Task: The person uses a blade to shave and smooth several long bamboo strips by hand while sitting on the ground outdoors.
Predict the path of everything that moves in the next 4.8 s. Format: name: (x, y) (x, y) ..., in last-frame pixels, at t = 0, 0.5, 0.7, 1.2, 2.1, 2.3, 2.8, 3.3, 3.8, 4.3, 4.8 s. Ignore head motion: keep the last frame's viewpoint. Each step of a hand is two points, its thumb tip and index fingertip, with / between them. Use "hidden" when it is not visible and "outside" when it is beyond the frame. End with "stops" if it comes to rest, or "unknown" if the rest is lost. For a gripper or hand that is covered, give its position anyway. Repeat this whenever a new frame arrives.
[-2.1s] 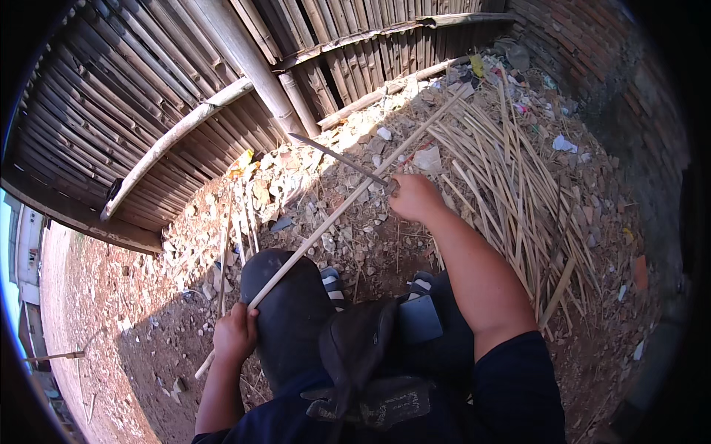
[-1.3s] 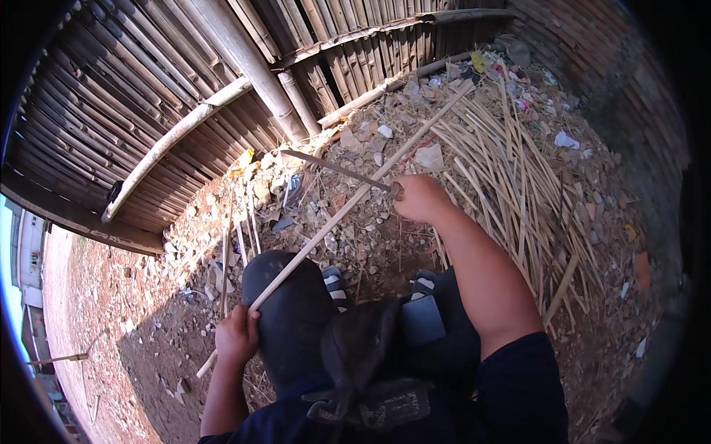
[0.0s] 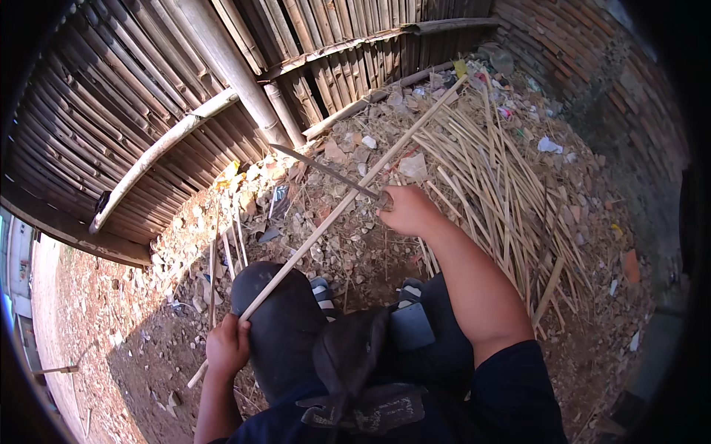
long thin bamboo strip: (331, 219) (324, 210) (328, 218) (333, 217) (341, 210) (353, 227) (381, 206) (417, 210) (407, 215) (389, 225) (417, 230)
machete: (337, 175) (310, 204) (361, 157) (366, 152) (363, 140) (383, 143) (441, 117) (486, 139) (466, 157) (460, 160) (483, 140)
left hand: (246, 322)/(236, 328) (245, 322)/(236, 329) (245, 318)/(237, 326) (244, 318)/(236, 328) (243, 317)/(235, 326) (246, 312)/(235, 321) (254, 282)/(240, 279) (281, 294)/(271, 288) (401, 358)/(418, 325) (421, 363)/(438, 333) (287, 319)/(264, 294)
right hand: (380, 216)/(383, 200) (371, 226)/(371, 212) (397, 202)/(397, 192) (400, 198)/(398, 182) (380, 203)/(384, 196) (386, 205)/(392, 203) (424, 177)/(427, 178) (461, 186)/(463, 187) (445, 193)/(448, 194) (439, 194)/(437, 196) (455, 186)/(454, 188)

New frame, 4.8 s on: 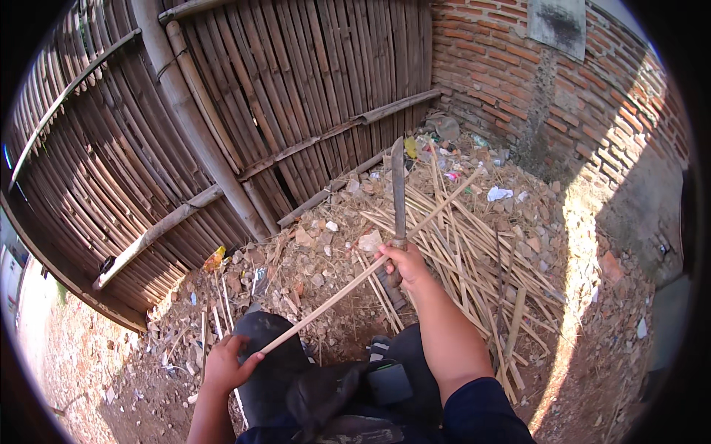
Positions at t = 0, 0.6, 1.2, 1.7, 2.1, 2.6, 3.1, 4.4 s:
long thin bamboo strip: (353, 284) (339, 288) (325, 296) (320, 285) (313, 280) (322, 281) (328, 286) (320, 267)
machete: (399, 208) (359, 202) (300, 298) (307, 284) (313, 269) (316, 257) (303, 279) (305, 278)
left hand: (261, 357)/(243, 340) (253, 382)/(238, 387) (247, 385)/(238, 383) (246, 376)/(239, 371) (244, 375)/(237, 371) stops
right hand: (381, 247)/(383, 250) (374, 242)/(387, 231) (341, 311)/(341, 293) (346, 304)/(351, 295) (349, 288)/(352, 279) (350, 283)/(353, 272) (345, 297)/(347, 283) (349, 300)/(348, 294)

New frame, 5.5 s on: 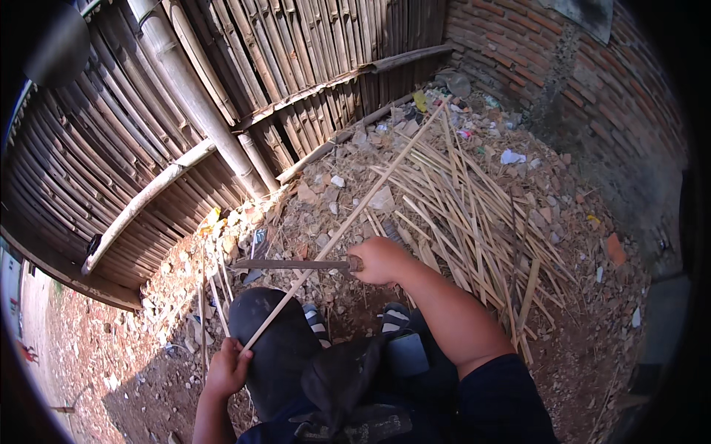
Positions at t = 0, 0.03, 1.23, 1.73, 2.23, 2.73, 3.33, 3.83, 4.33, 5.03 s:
long thin bamboo strip: (339, 234) (340, 233) (327, 230) (323, 238) (327, 237) (338, 238) (333, 244) (335, 243) (330, 244) (334, 249)
machete: (304, 264) (311, 254) (311, 248) (291, 271) (306, 248) (343, 208) (299, 248) (310, 245) (315, 231) (323, 231)
right hand: (359, 269)/(361, 259) (362, 266)/(364, 257) (358, 266)/(364, 251) (353, 271)/(350, 260) (359, 264)/(357, 254) (372, 247)/(372, 235) (358, 264)/(357, 252) (359, 264)/(357, 256) (363, 259)/(361, 246) (368, 253)/(365, 242)

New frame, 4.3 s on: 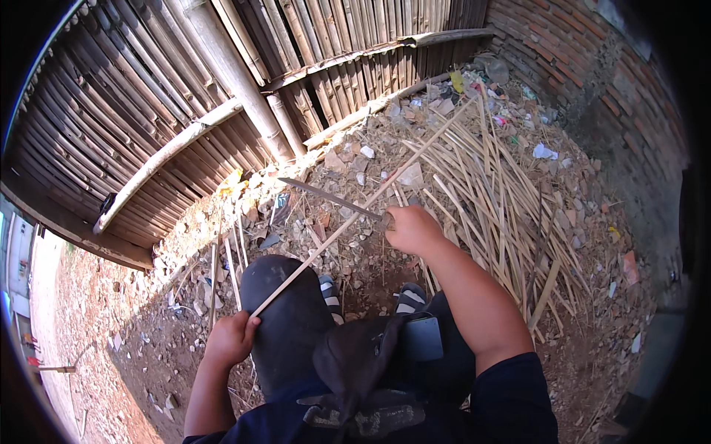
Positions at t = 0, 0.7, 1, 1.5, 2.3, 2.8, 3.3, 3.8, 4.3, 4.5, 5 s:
long thin bamboo strip: (355, 216) (359, 221) (359, 214) (348, 200) (345, 213) (352, 215) (354, 213) (346, 201) (345, 209) (343, 196) (350, 220)
machete: (341, 201) (349, 201) (346, 197) (320, 211) (320, 231) (349, 201) (325, 221) (335, 203) (345, 204) (320, 214) (321, 231)
left hand: (257, 320)/(245, 328) (256, 317)/(243, 326) (258, 316)/(246, 326) (255, 319)/(245, 329) (253, 338)/(245, 349) (252, 333)/(246, 336) (247, 334)/(242, 334) (247, 325)/(244, 329) (243, 322)/(240, 328) (248, 334)/(240, 339) (250, 338)/(239, 343)

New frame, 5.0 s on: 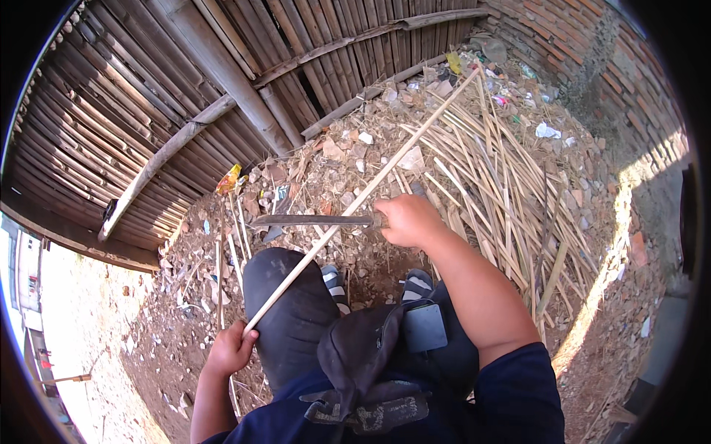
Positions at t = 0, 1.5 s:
long thin bamboo strip: (354, 206) (340, 203)

